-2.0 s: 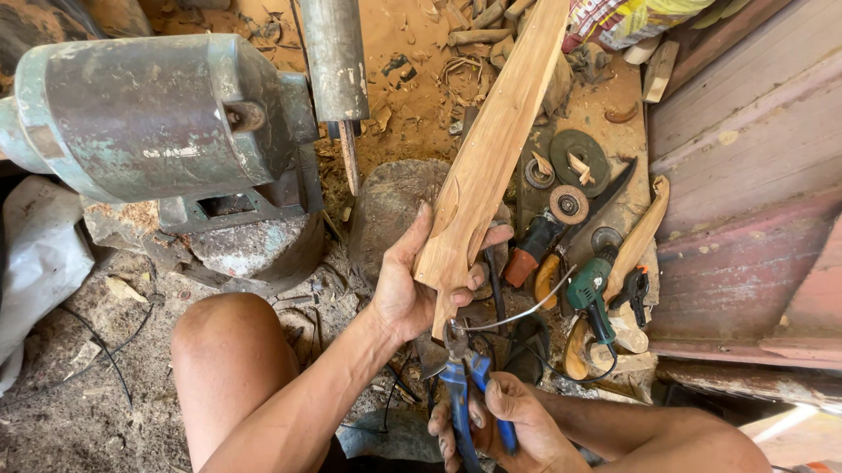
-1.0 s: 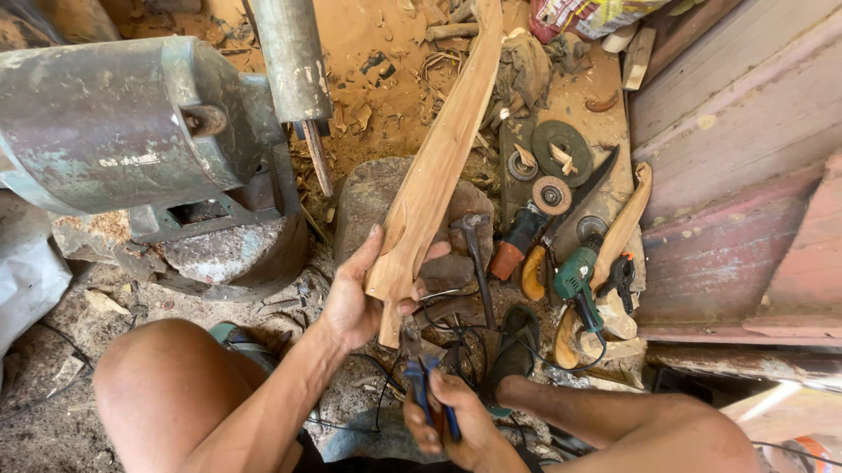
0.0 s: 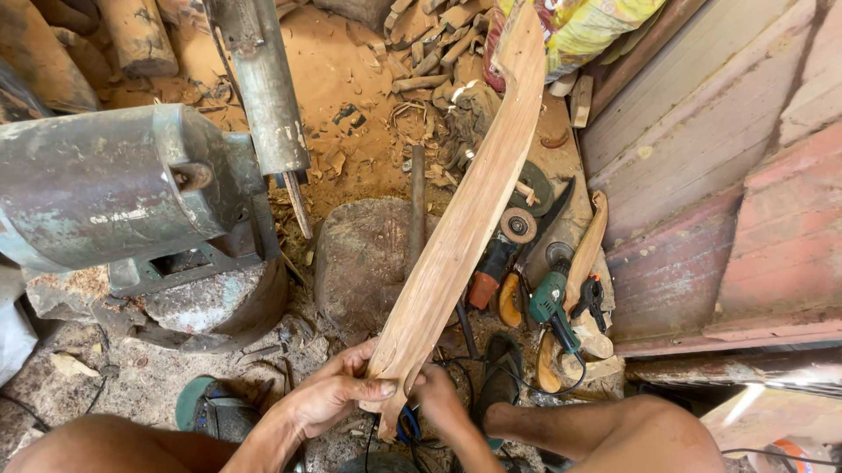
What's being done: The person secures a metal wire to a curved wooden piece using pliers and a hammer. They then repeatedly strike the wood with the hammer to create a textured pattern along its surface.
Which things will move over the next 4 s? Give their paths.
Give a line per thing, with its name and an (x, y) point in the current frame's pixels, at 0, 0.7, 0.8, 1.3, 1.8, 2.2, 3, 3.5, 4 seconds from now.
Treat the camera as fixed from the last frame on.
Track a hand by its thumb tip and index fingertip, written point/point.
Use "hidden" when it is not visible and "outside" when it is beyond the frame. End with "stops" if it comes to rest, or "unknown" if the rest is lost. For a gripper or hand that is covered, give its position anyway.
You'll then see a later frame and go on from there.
long curved wooden sheath: (476, 210) (387, 215) (365, 189) (352, 177) (350, 180) (347, 181) (340, 181) stops
blue-handled pliers: (407, 420) (396, 403) stops
small dark metal hammer: (464, 322) (464, 322) (464, 322) (478, 264) (416, 295) (417, 303) stops
left hand: (393, 394)/(410, 349) (384, 306)/(364, 290) (374, 263)/(352, 246) (371, 226)/(337, 221) (373, 227)/(336, 224) (370, 227)/(335, 224) (366, 229)/(340, 226) (367, 228)/(333, 228) (366, 228)/(332, 229)
right hand: (409, 378)/(400, 369) (452, 276)/(464, 269) (449, 290)/(469, 281) (468, 294)/(469, 304) (415, 312)/(427, 317) (412, 318)/(422, 322) stops

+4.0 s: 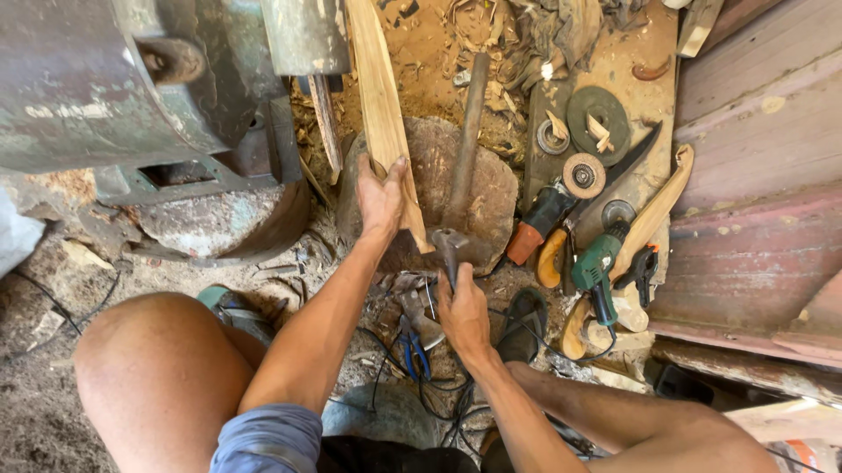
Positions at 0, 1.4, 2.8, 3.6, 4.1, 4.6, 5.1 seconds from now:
long curved wooden sheath: (376, 89) (438, 403) (316, 356) (329, 379) (326, 388) (328, 393) (328, 398)
left hand: (405, 159)/(363, 153) (393, 331)/(403, 322) (360, 265)/(371, 285) (377, 279)/(366, 270) (374, 280)/(365, 277) stops
right hand: (442, 278)/(454, 279) (428, 272)/(440, 258) (455, 262)/(459, 275) (440, 271)/(446, 277) (434, 271)/(443, 272) (438, 273)/(446, 275) (435, 274)/(447, 278)

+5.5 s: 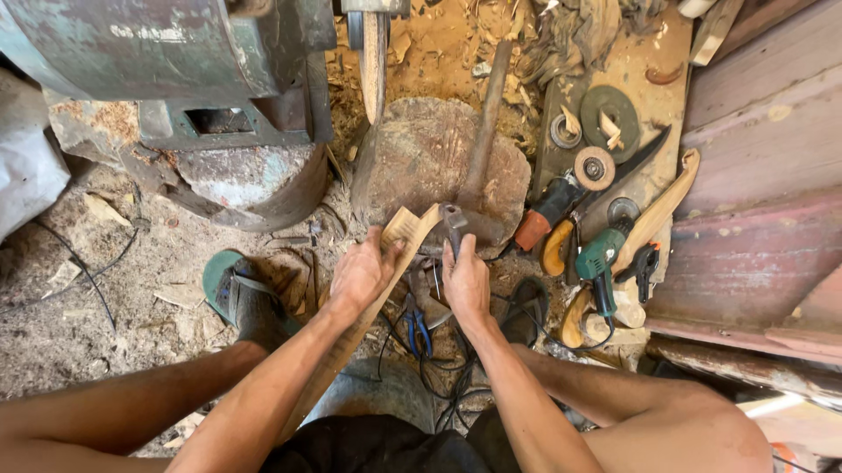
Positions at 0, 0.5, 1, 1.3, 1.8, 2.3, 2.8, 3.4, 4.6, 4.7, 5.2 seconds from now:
long curved wooden sheath: (339, 352) (339, 351) (340, 349) (343, 357) (341, 353) (341, 349) (366, 285) (506, 162) (435, 65) stops
small dark metal hammer: (458, 247) (458, 245) (459, 243) (464, 251) (464, 246) (465, 244) (524, 255) (554, 198) (483, 234) (484, 234) (469, 237)
left hand: (395, 245)/(386, 243) (388, 245)/(385, 237) (397, 242)/(387, 238) (396, 240)/(386, 235) (395, 240)/(387, 235) (396, 239)/(389, 232) (469, 251)/(478, 227) (481, 278)/(466, 243) (438, 162)/(420, 152) (438, 163)/(411, 150) (439, 166)/(406, 153)
right hand: (451, 247)/(462, 250) (453, 246)/(461, 249) (452, 243)/(461, 249) (451, 242)/(464, 246) (454, 238)/(467, 245) (456, 237)/(466, 243) (553, 217)/(509, 232) (517, 204)/(537, 202) (476, 230)/(480, 244) (475, 229)/(478, 241) (460, 234)/(464, 243)

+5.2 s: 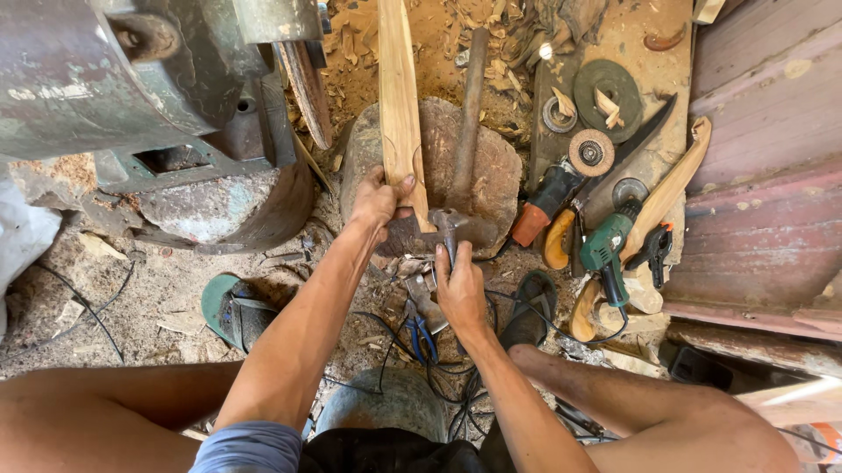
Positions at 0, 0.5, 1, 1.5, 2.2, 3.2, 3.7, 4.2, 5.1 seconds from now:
long curved wooden sheath: (397, 76) (396, 78) (397, 74) (394, 84) (423, 120) (426, 122) (427, 116) (427, 118) (433, 282)
small dark metal hammer: (451, 252) (459, 248) (457, 247) (456, 251) (471, 249) (450, 253) (446, 252) (454, 249) (477, 258)
left hand: (414, 180)/(383, 168) (412, 181)/(396, 171) (413, 178)/(396, 168) (411, 179)/(391, 169) (413, 215)/(405, 203) (415, 218)/(395, 200) (417, 219)/(399, 202) (416, 220)/(397, 205) (364, 148)/(352, 117)
right hand: (441, 251)/(448, 259) (446, 251)/(450, 256) (445, 244)/(454, 254) (446, 243)/(455, 251) (460, 245)/(467, 255) (440, 252)/(450, 254) (439, 253)/(452, 257) (441, 252)/(455, 258) (453, 279)/(460, 257)

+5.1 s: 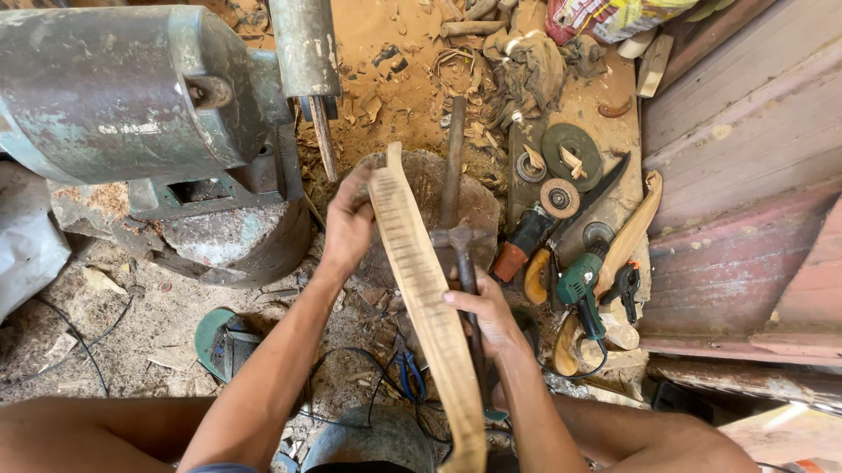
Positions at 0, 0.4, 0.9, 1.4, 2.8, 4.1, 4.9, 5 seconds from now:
long curved wooden sheath: (429, 300) (396, 281) (362, 339) (378, 346) (380, 343) (382, 337) stops
small dark metal hammer: (467, 279) (461, 275) (469, 273) (457, 275) (465, 274) (464, 268) stops
left hand: (374, 185)/(363, 161) (407, 174)/(382, 158) (415, 232)/(400, 220) (412, 230)/(395, 220) (414, 235)/(395, 224) (413, 224)/(400, 216) (407, 228)/(390, 219) (410, 229)/(393, 220)
right hand: (447, 297)/(453, 279) (445, 279)/(446, 280) (456, 270)/(457, 280) (448, 271)/(454, 283) (452, 274)/(456, 281) (453, 266)/(460, 274) (451, 255)/(451, 266) (450, 255)/(450, 266)

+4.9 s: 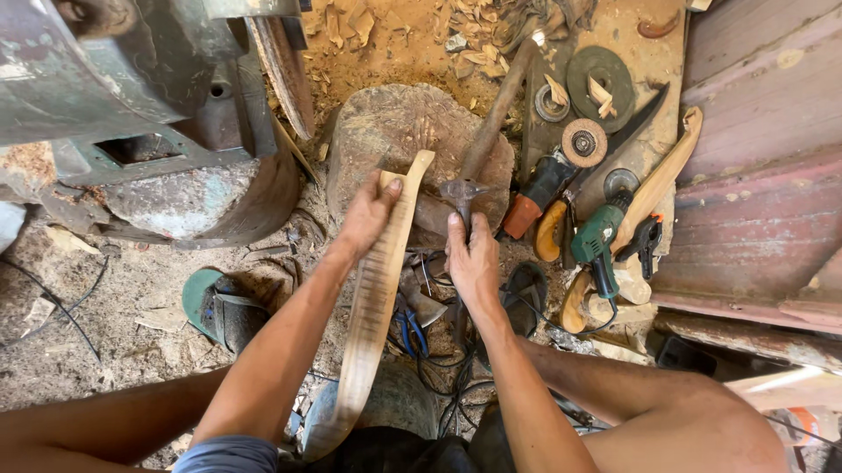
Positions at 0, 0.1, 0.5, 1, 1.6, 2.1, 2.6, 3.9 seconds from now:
long curved wooden sheath: (372, 302) (376, 304) (381, 304) (385, 284) (390, 301) stops
small dark metal hammer: (464, 226) (464, 228) (477, 231) (483, 250) (477, 223) (458, 207) (450, 214) (451, 208)
left hand: (400, 185)/(381, 173) (404, 186)/(384, 173) (408, 181)/(385, 169) (413, 162)/(390, 148) (419, 169)/(401, 157) stops
right hand: (452, 218)/(452, 230) (451, 219)/(451, 230) (468, 221)/(470, 228) (484, 239)/(484, 250) (467, 216)/(474, 222) (446, 200)/(456, 209) (444, 205)/(454, 209) (438, 205)/(453, 210)

